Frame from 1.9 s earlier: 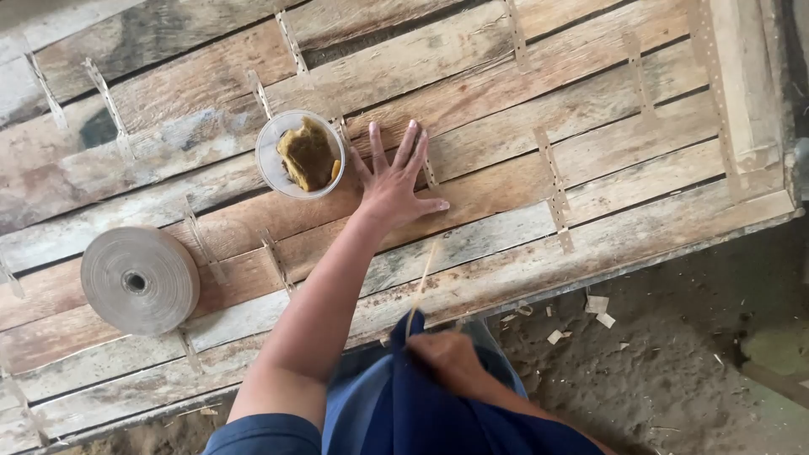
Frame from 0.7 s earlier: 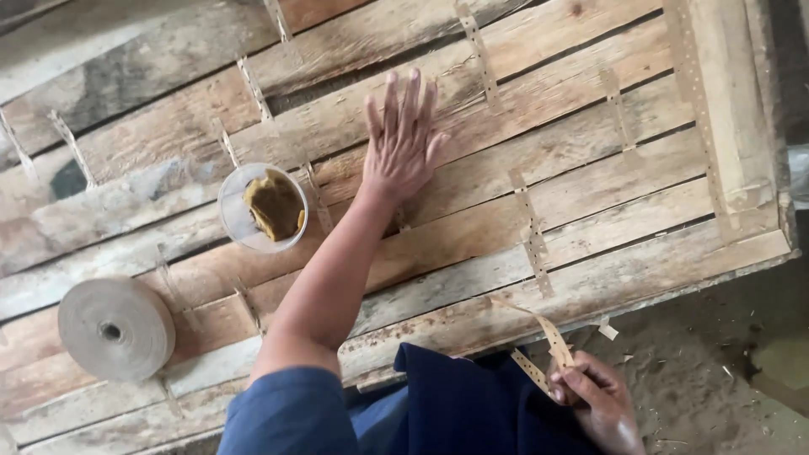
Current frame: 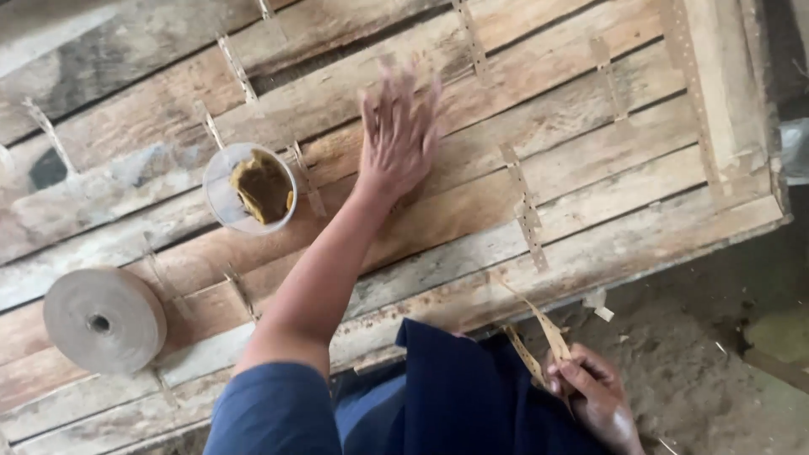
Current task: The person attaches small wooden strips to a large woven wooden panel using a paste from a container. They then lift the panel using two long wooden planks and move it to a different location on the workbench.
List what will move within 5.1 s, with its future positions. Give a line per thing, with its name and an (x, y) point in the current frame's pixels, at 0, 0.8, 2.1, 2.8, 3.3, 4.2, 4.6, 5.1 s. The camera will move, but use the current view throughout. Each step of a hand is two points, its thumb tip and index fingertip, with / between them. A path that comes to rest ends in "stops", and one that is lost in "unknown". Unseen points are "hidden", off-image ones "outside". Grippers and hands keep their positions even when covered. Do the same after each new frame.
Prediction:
perforated brown paper tape strip: (554, 339) (532, 352) (425, 337) (280, 452) (272, 310) (360, 204) (343, 241) (85, 208)
left hand: (438, 125)/(437, 83) (404, 102)/(371, 63) (422, 294)/(429, 280) outside (3, 304)/(21, 281) (157, 173)/(161, 174) (92, 153)/(101, 160) outside
right hand: (562, 365)/(557, 378) (532, 383)/(520, 382) (427, 405)/(424, 404) (375, 413)/(376, 409) (541, 359)/(545, 350) (271, 258)/(259, 204) (288, 235)/(271, 191) (267, 243)/(251, 207)

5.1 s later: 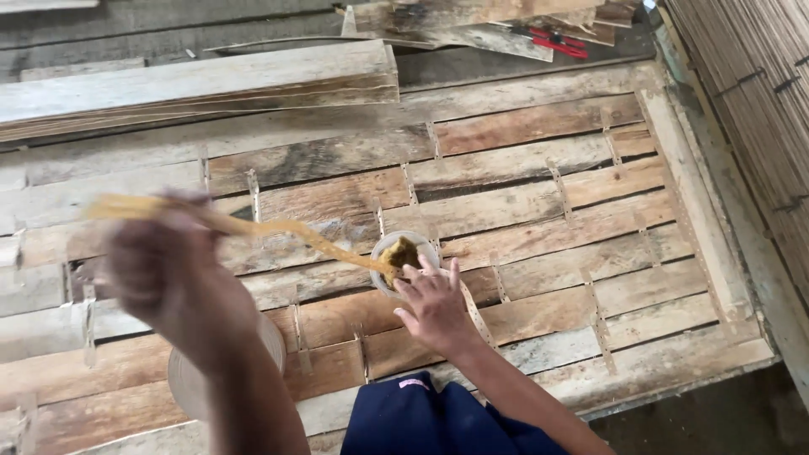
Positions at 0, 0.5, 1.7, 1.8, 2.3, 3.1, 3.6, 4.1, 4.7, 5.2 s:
perforated brown paper tape strip: (341, 254) (445, 375) outside outside outside outside outside (330, 372) (404, 317) (438, 327)
clear plastic cup with yellow sponge: (404, 262) (404, 262) (404, 262) (404, 262) (404, 262) (404, 262) (385, 252) (310, 265) stops
left hand: (177, 213)/(173, 247) (466, 454)/(448, 394) outside outside outside outside outside (296, 340)/(256, 264) (270, 166)/(260, 161) (392, 203)/(388, 198)
right hand: (395, 313)/(393, 281) outside (412, 451)/(410, 422) outside/(420, 437) outside/(430, 449) (428, 383)/(446, 331) (399, 277)/(404, 256) (346, 439)/(334, 419) outside/(482, 433) outside

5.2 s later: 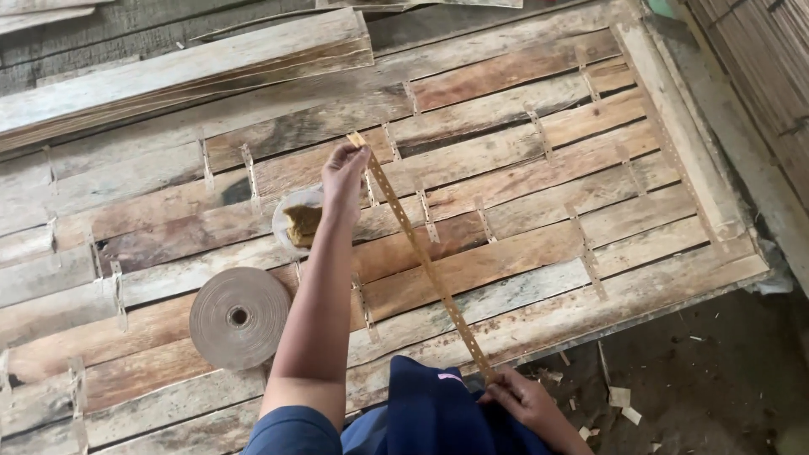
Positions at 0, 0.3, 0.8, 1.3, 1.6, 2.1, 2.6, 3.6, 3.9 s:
perforated brown paper tape strip: (427, 265) (438, 271) (431, 254) (381, 257) (351, 298) (347, 342) (348, 358) (337, 339) (357, 354)
left hand: (371, 153)/(367, 149) (400, 166)/(395, 163) (386, 139)/(381, 135) (289, 152)/(282, 154) (238, 224)/(232, 222) (284, 269)/(280, 264) (296, 287)/(293, 281) (247, 292)/(242, 291) (253, 353)/(238, 344)
right hand: (491, 389)/(487, 387) (486, 393)/(484, 395) (477, 370)/(472, 368) (466, 361)/(464, 361) (461, 376)/(463, 376) (429, 377)/(431, 380) (408, 366)/(409, 367) (409, 376)/(414, 377) (451, 362)/(453, 355)

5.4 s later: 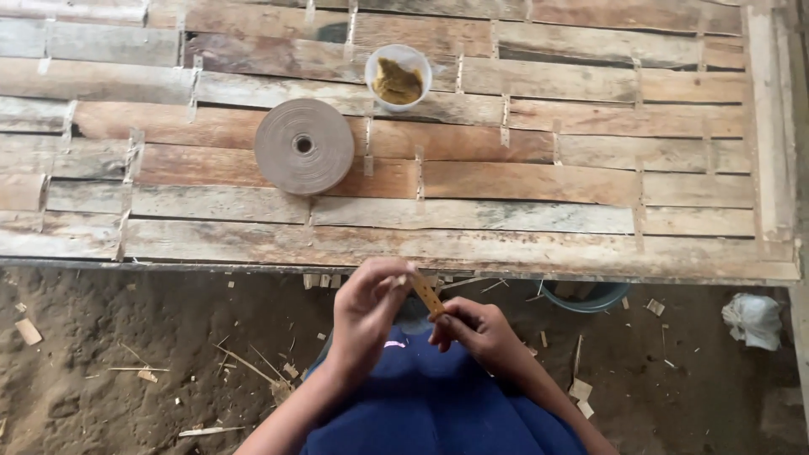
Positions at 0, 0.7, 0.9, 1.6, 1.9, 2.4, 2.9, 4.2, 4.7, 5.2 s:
perforated brown paper tape strip: (429, 296) (474, 257) (475, 260) (474, 262) (476, 267) (481, 267) (532, 283) (334, 222) (202, 195) (140, 189)
left hand: (407, 282)/(410, 275) (474, 223)/(473, 218) (475, 229)/(476, 221) (466, 231)/(478, 228) (476, 248)/(484, 231) (468, 259)/(482, 247) (467, 272)/(479, 255) (289, 252)/(280, 220) (165, 206)/(183, 167) (99, 168)/(106, 152)
right hand: (439, 318)/(430, 324) (474, 278)/(466, 284) (474, 280)/(466, 287) (474, 280)/(466, 290) (475, 282)/(464, 290) (486, 279)/(477, 290) (535, 270)/(527, 278) (332, 218)/(328, 222) (197, 198)/(199, 196) (161, 202)/(163, 203)

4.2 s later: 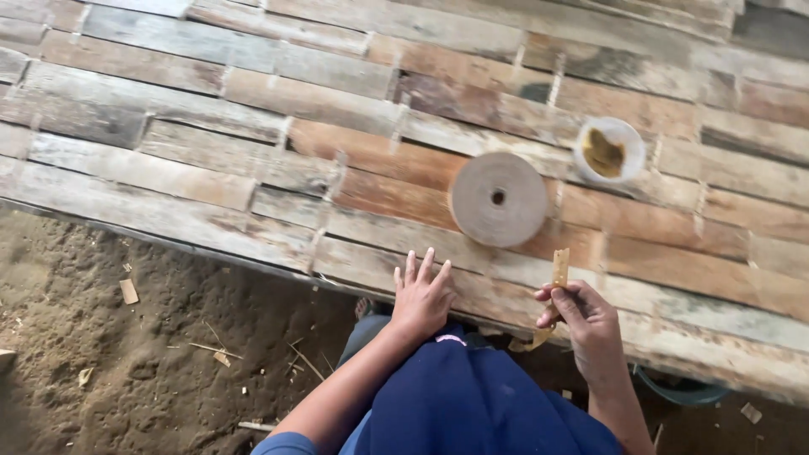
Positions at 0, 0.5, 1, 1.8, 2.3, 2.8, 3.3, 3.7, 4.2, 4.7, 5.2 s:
perforated brown paper tape strip: (556, 297) (431, 243) (392, 233) (514, 195) (521, 212) (573, 257) (552, 248) (555, 257) (619, 292) (589, 374) outside
left hand: (453, 298)/(449, 264) (404, 251)/(416, 214) (374, 211)/(381, 197) (367, 204)/(377, 181) (370, 204)/(383, 193) (474, 253)/(487, 241) (466, 212)/(445, 175) (490, 207)/(495, 174) (538, 255)/(549, 231) (535, 330)/(557, 311) (638, 387)/(643, 392)
right hand: (555, 293)/(548, 295) (428, 247)/(423, 242) (398, 245)/(393, 244) (570, 141)/(564, 148) (572, 169)/(565, 167) (587, 232)/(579, 230) (552, 257)/(542, 257) (551, 268)/(543, 272) (638, 275)/(627, 268) (691, 365)/(679, 334) outside

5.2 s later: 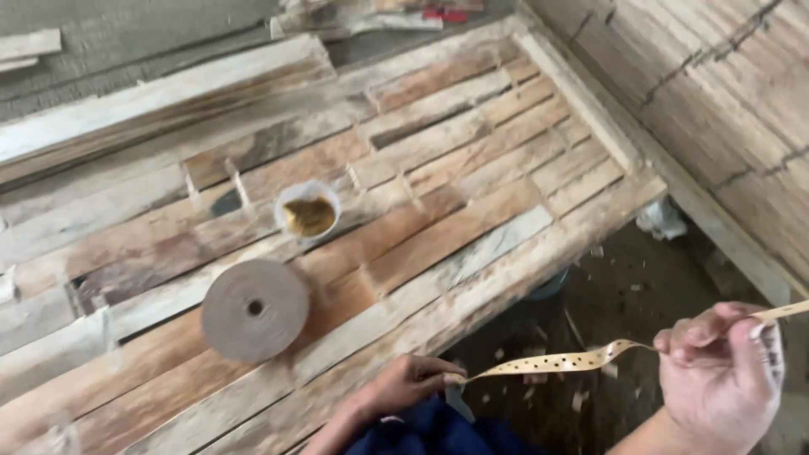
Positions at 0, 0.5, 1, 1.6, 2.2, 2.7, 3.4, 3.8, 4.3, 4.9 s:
perforated brown paper tape strip: (607, 354) (687, 197) (639, 61) (519, 56) (479, 102) (447, 84) (518, 41) (557, 65) (544, 206) (510, 343)
left hand: (451, 376)/(462, 371) (553, 196)/(593, 161) (541, 120)/(542, 85) (440, 87)/(429, 55) (439, 93)/(446, 68) (446, 83)/(448, 69) (454, 89)/(454, 72) (574, 80)/(560, 28) (545, 241)/(503, 173) (511, 376)/(483, 320)
right hand: (749, 324)/(727, 312) outside/(807, 147) unknown

